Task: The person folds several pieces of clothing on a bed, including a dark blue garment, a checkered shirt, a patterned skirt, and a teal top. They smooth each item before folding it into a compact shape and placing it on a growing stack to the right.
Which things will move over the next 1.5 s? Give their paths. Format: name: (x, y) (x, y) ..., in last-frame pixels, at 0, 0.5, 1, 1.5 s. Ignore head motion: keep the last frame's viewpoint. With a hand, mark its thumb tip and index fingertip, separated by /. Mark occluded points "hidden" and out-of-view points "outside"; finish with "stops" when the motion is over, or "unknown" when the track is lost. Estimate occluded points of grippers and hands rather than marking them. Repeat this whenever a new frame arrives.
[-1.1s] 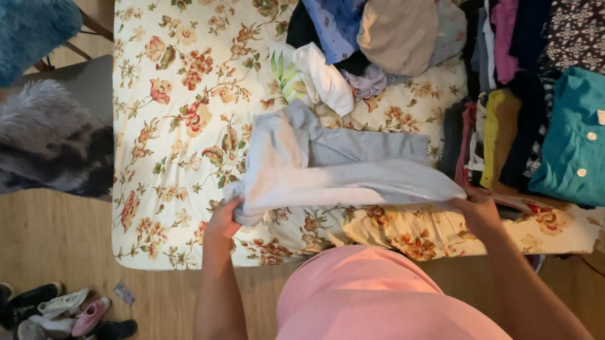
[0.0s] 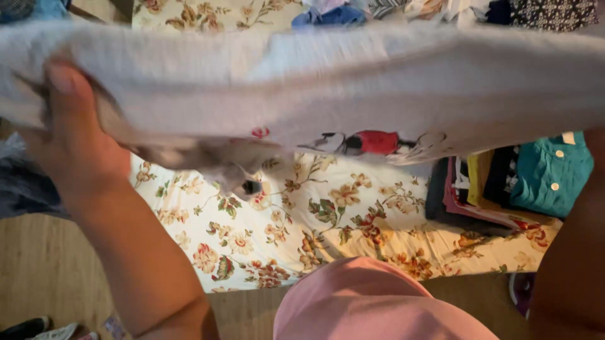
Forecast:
light grey long-sleeved Mickey Mouse shirt: (317, 99) (340, 69) (342, 121) (330, 173)
left hand: (71, 71)/(65, 59) (70, 46)/(49, 13) (230, 194)/(229, 189) (270, 260)/(265, 262)

